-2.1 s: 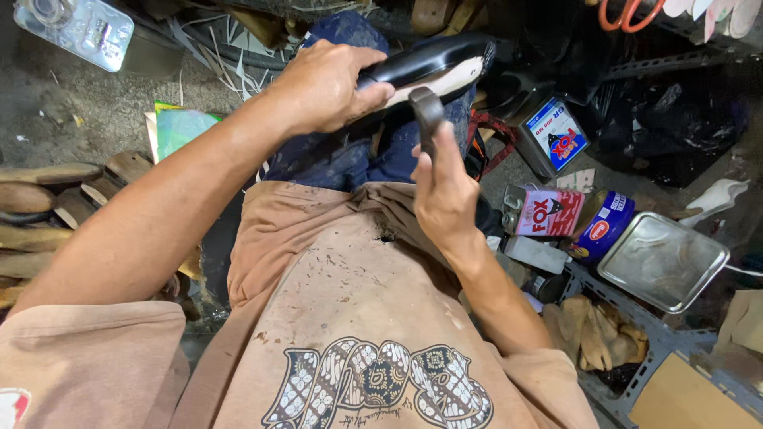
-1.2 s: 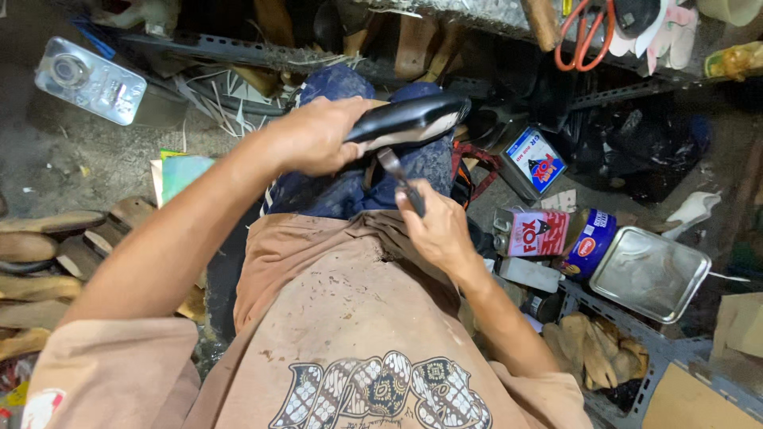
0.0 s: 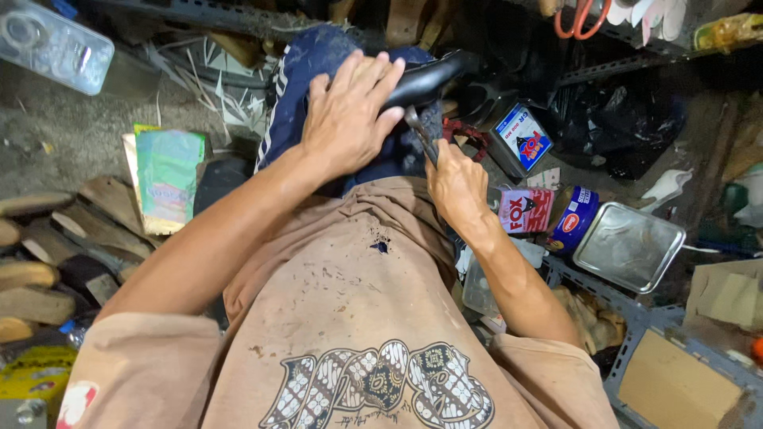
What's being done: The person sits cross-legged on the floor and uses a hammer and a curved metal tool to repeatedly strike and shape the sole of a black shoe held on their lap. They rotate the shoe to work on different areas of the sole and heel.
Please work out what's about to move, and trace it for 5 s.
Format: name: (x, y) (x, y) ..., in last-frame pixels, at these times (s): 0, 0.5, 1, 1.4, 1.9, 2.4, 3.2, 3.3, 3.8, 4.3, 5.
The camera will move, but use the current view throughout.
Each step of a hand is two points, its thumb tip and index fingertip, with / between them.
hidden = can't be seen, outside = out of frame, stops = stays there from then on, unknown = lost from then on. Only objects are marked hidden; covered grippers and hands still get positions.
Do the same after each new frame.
black shoe on wooden last: (405, 83) (403, 81) (410, 85) (412, 85) (408, 74) (408, 86) (415, 81) (416, 92) (419, 103) (423, 95) (388, 95)
metal pincers: (426, 141) (439, 147) (445, 133) (444, 128) (453, 114) (440, 131) (445, 133) (443, 147) (442, 156) (403, 219) (403, 219)
wooden-handled hammer: (548, 6) (548, 6) (548, 6) (548, 6) (548, 6) (548, 6) (548, 6) (548, 6) (548, 6) (548, 6) (545, 59)
left hand: (396, 112)/(399, 66) (394, 105)/(405, 51) (394, 110)/(409, 61) (405, 111)/(411, 66) (401, 94)/(407, 55) (414, 105)/(407, 67) (415, 104)/(413, 71) (422, 107)/(413, 73) (428, 119)/(419, 85) (435, 98)/(421, 83) (415, 99)/(427, 72)
right hand: (428, 160)/(439, 154) (443, 161)/(442, 144) (442, 150)/(448, 153) (459, 153)/(460, 130) (455, 127)/(459, 123) (448, 150)/(458, 135) (448, 143)/(455, 141) (446, 151)/(457, 155) (448, 161)/(459, 169) (448, 172)/(455, 166) (517, 66)/(517, 74)

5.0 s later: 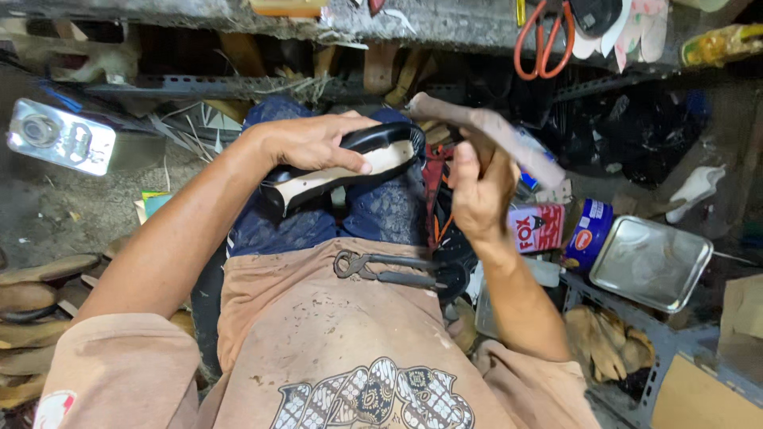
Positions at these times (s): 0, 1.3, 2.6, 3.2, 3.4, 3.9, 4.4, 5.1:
black shoe on wooden last: (346, 167) (340, 170) (333, 183) (334, 179) (339, 183) (336, 181) (340, 186) (370, 226)
wooden-handled hammer: (483, 133) (419, 188) (353, 232) (309, 230) (314, 231) (344, 212) (418, 196) (510, 203)
left hand: (369, 171)/(385, 138) (367, 176)/(380, 143) (341, 124)/(357, 146) (331, 125)/(365, 151) (332, 128)/(363, 152) (340, 123)/(361, 145) (344, 135)/(361, 157) (359, 255)/(362, 200)
right hand: (456, 141)/(463, 144) (406, 176)/(412, 167) (343, 208)/(350, 205) (315, 218)/(329, 215) (321, 211)/(330, 202) (346, 198)/(352, 190) (402, 174)/(394, 156) (495, 199)/(490, 198)

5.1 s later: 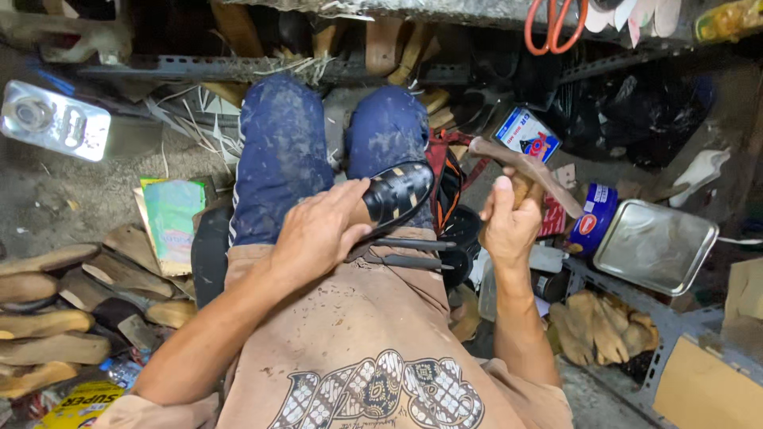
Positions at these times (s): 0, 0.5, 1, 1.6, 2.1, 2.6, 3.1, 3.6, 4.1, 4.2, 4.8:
black shoe on wooden last: (376, 205) (368, 140) (373, 147) (374, 141) (377, 143) (377, 147) (378, 142) (378, 135) (345, 155) (339, 145) (312, 158)
wooden-handled hammer: (522, 176) (496, 157) (456, 115) (437, 202) (516, 102) (545, 70) (495, 135) (447, 171) outside outside (485, 7)
left hand: (365, 235)/(367, 178) (366, 166)/(348, 128) (375, 173)/(357, 141) (372, 167)/(354, 132) (376, 171)/(359, 136) (371, 170)/(357, 134) (373, 166)/(358, 131) (375, 166)/(360, 130) (353, 190)/(362, 188) (344, 175)/(347, 157) (270, 135)/(333, 122)
right hand: (504, 175)/(498, 175) (469, 167)/(459, 160) (418, 123)/(429, 127) (415, 201)/(422, 191) (481, 115)/(489, 122) (505, 84)/(501, 102) (483, 139)/(479, 145) (431, 174)/(437, 166) outside outside (380, 138)/(381, 119)

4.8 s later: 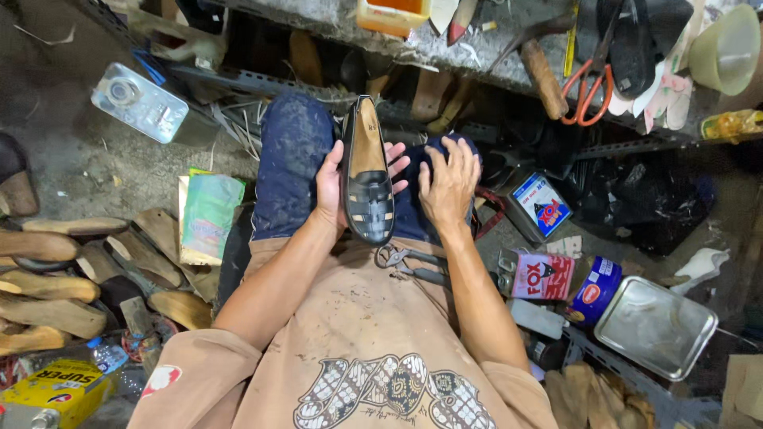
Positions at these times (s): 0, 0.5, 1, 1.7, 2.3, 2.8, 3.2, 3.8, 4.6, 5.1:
black shoe on wooden last: (367, 169) (370, 172) (372, 172) (370, 173) (369, 172) (364, 168) (380, 148) (369, 164) (382, 194) (404, 178)
metal pincers: (414, 263) (414, 263) (414, 263) (414, 263) (414, 263) (414, 263) (414, 263) (414, 263) (423, 265) (489, 281)
left hand: (338, 143)/(391, 143) (343, 144)/(395, 150) (345, 144)/(394, 153) (343, 144)/(392, 155) (344, 149)/(387, 156) (340, 140)/(394, 147) (336, 134)/(374, 123) (363, 185)/(374, 153) (368, 199)/(393, 187) (408, 166)/(391, 122)
right hand: (423, 167)/(427, 151) (431, 163)/(434, 150) (432, 162)/(435, 148) (434, 173)/(433, 158) (380, 231)/(380, 206) (446, 222)/(452, 195) (430, 226)/(426, 208) (429, 219)/(423, 205) (431, 255)/(438, 247) (492, 286)/(468, 265)

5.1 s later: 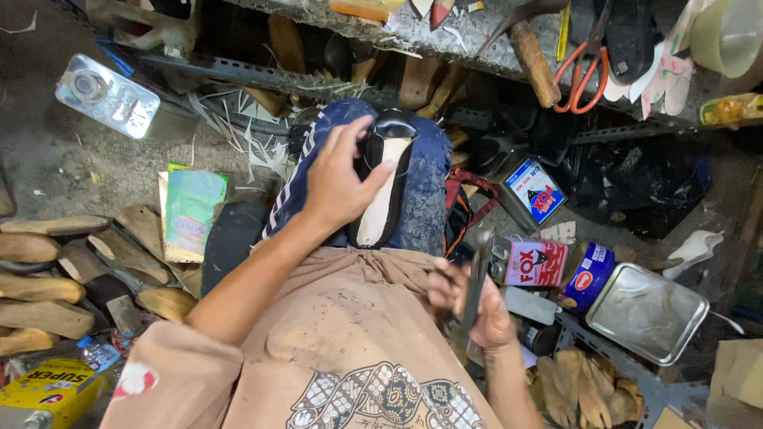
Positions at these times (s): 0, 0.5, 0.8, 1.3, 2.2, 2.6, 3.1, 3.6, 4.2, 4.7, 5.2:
black shoe on wooden last: (384, 179) (391, 189) (387, 177) (331, 186) (360, 192) (391, 181) (387, 195) (410, 186) (422, 179) (413, 176) (401, 202)
metal pincers: (475, 284) (469, 236) (411, 284) (411, 284) (411, 284) (411, 284) (405, 280) (466, 234) (475, 197) (479, 274) (456, 225)
wooden-handled hammer: (531, 54) (531, 54) (531, 54) (554, 53) (472, 177) (535, 26) (533, 82) stops
left hand: (387, 166)/(368, 119) (382, 153)/(381, 137) (413, 182)/(368, 112) (308, 125)/(341, 114) (370, 155)/(376, 133) (408, 180)/(391, 135) (394, 160)/(384, 137) (407, 160)/(399, 152) (419, 174)/(422, 169) (430, 180)/(408, 110) (432, 133)/(430, 146)
right hand: (479, 286)/(455, 265) (448, 250)/(452, 227) (451, 249)/(451, 230) (532, 74)/(541, 58) (458, 183)/(447, 206) (515, 57)/(535, 27) (418, 293)/(423, 284) (442, 249)/(439, 275) (468, 226)/(462, 244) (474, 270)/(437, 266) (445, 254)/(428, 242)

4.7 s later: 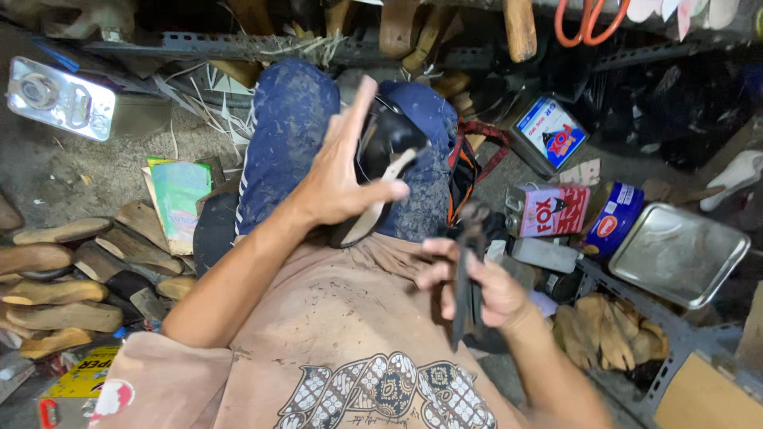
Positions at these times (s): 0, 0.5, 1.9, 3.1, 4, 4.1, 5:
black shoe on wooden last: (379, 167) (377, 189) (381, 196) (382, 168) (388, 162) (388, 162) (387, 173)
metal pincers: (465, 272) (434, 220) (444, 207) (421, 204) (432, 186) (432, 191) (428, 194)
left hand: (397, 173)/(366, 84) (403, 104)/(405, 119) (408, 111)/(403, 140) (393, 163)/(387, 118) (386, 164)/(402, 118) (388, 165)/(404, 122) (393, 165)/(406, 126)
right hand: (466, 257)/(427, 252) (430, 245)/(414, 228) (446, 236)/(442, 206) (438, 226)/(434, 202) (459, 206)/(445, 184) (463, 217)/(450, 192) (444, 221)/(440, 206)

